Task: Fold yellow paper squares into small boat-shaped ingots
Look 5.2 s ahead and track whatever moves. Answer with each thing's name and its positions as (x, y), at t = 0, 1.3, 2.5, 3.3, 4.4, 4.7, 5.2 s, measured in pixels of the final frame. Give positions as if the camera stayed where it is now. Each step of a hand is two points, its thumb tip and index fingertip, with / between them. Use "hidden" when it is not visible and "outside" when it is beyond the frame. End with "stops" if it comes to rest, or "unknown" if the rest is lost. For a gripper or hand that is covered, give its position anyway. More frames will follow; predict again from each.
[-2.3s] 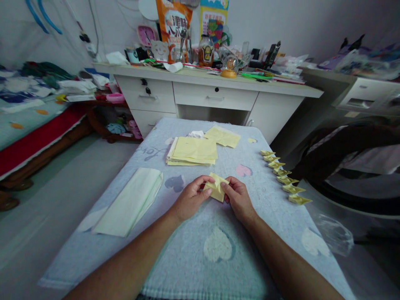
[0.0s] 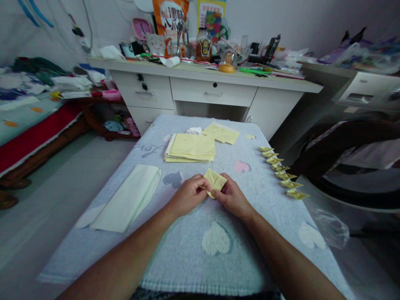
folded yellow paper: (214, 182) (214, 183) (209, 179) (211, 180) (210, 189) (210, 186) (213, 189)
left hand: (205, 192)/(209, 192) (207, 195)/(210, 197) (211, 189)/(209, 174) (207, 180)/(211, 176) (205, 179)/(213, 181) (205, 179)/(214, 179) (209, 185)/(211, 177)
right hand: (211, 191)/(215, 185) (210, 195)/(217, 181) (212, 187)/(212, 190) (223, 185)/(222, 173) (211, 197)/(203, 191) (215, 190)/(211, 188) (217, 183)/(219, 184)

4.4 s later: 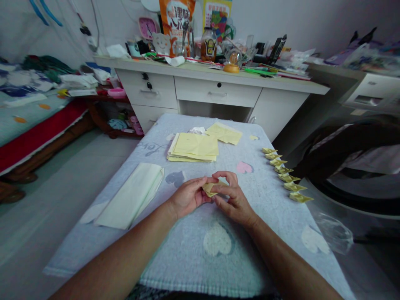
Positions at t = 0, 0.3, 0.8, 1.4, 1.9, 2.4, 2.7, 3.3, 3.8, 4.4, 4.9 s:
folded yellow paper: (212, 189) (213, 186) (216, 189) (214, 192) (215, 193) (218, 195) (218, 196) (219, 198) (217, 194) stops
left hand: (208, 179)/(216, 181) (208, 179)/(217, 179) (212, 185)/(214, 177) (211, 188)/(211, 188) (214, 187)/(212, 189) (215, 191)/(214, 192) (216, 190)/(214, 190) (216, 190)/(217, 193) (215, 189)/(212, 192) (214, 188)/(211, 192) (213, 188)/(208, 194)
right hand: (214, 198)/(206, 191) (218, 190)/(214, 188) (220, 183)/(222, 184) (216, 187)/(219, 176) (216, 185)/(218, 181) (215, 187)/(220, 187) (215, 185)/(219, 188) (222, 181)/(221, 190) (218, 186)/(220, 188) (223, 181)/(222, 186) (219, 184)/(219, 187)

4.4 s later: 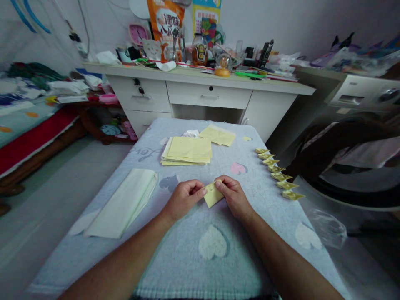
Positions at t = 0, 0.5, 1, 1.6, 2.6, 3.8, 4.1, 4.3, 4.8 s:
folded yellow paper: (212, 194) (212, 194) (212, 194) (211, 190) (212, 187) (205, 187) (206, 184) (203, 188) (201, 191)
left hand: (208, 190)/(205, 195) (207, 191)/(203, 197) (207, 192)/(202, 197) (207, 189)/(200, 197) (212, 199)/(208, 201) (203, 182)/(198, 189) (202, 181)/(199, 187) stops
right hand: (216, 183)/(215, 188) (213, 186)/(213, 189) (215, 184)/(213, 190) (214, 184)/(212, 188) (215, 182)/(214, 187) (214, 183)/(216, 196) (210, 186)/(212, 193) (205, 192)/(210, 197) (211, 186)/(212, 194)

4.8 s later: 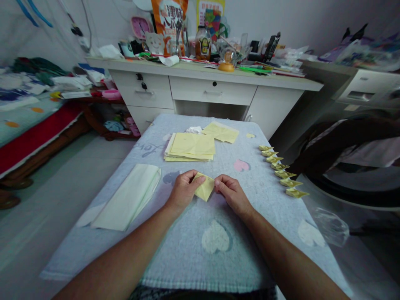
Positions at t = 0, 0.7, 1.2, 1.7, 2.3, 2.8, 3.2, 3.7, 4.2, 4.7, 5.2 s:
left hand: (206, 178)/(204, 182) (208, 181)/(207, 182) (201, 190)/(205, 192) (204, 202)/(205, 193) (202, 199)/(206, 192) (200, 196)/(204, 191) (196, 192)/(199, 194) (198, 192)/(199, 195) (198, 188)/(197, 192) (197, 187)/(196, 191) (197, 188)/(193, 192)
right hand: (214, 182)/(216, 190) (211, 187)/(213, 184) (220, 191)/(214, 187) (215, 200)/(208, 190) (214, 198)/(205, 189) (211, 194)/(207, 192) (211, 189)/(210, 192) (213, 192)/(213, 193) (212, 188)/(213, 189) (212, 186)/(216, 189) (212, 186)/(216, 189)

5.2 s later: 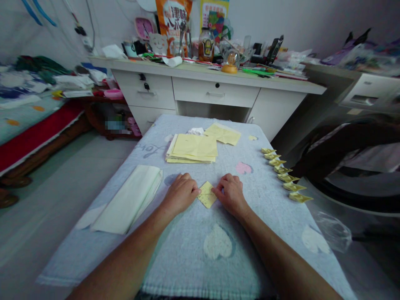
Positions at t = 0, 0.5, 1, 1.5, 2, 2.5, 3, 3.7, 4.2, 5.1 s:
left hand: (199, 191)/(195, 194) (199, 190)/(194, 194) (198, 190)/(195, 193) (195, 181)/(197, 184) (205, 191)/(212, 188) (205, 191)/(211, 188) (197, 192)/(193, 191) (204, 191)/(200, 184) (202, 192)/(199, 185) (210, 192)/(209, 186)
right hand: (214, 189)/(218, 192) (214, 188)/(218, 192) (214, 188)/(218, 192) (213, 188)/(218, 192) (215, 189)/(219, 192) (217, 189)/(215, 190) (207, 191)/(211, 192) (206, 191)/(213, 186) (221, 191)/(221, 174) (215, 187)/(218, 194)

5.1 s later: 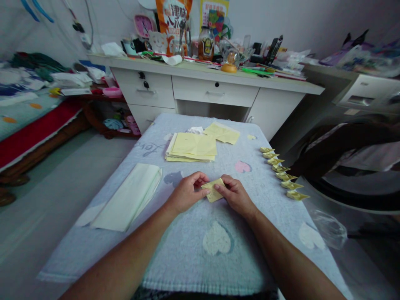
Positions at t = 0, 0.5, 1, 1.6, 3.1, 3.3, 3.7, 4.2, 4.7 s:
left hand: (209, 190)/(208, 184) (208, 184)/(208, 184) (208, 184)/(207, 189) (211, 189)/(207, 192) (208, 194)/(211, 194) (207, 195)/(209, 196) (208, 192)/(209, 187) (210, 188)/(208, 190) (205, 186)/(203, 189)
right hand: (215, 185)/(217, 192) (218, 184)/(217, 186) (217, 184)/(219, 189) (215, 187)/(218, 192) (220, 193)/(216, 191) (221, 195)/(215, 192) (218, 189)/(218, 190) stops

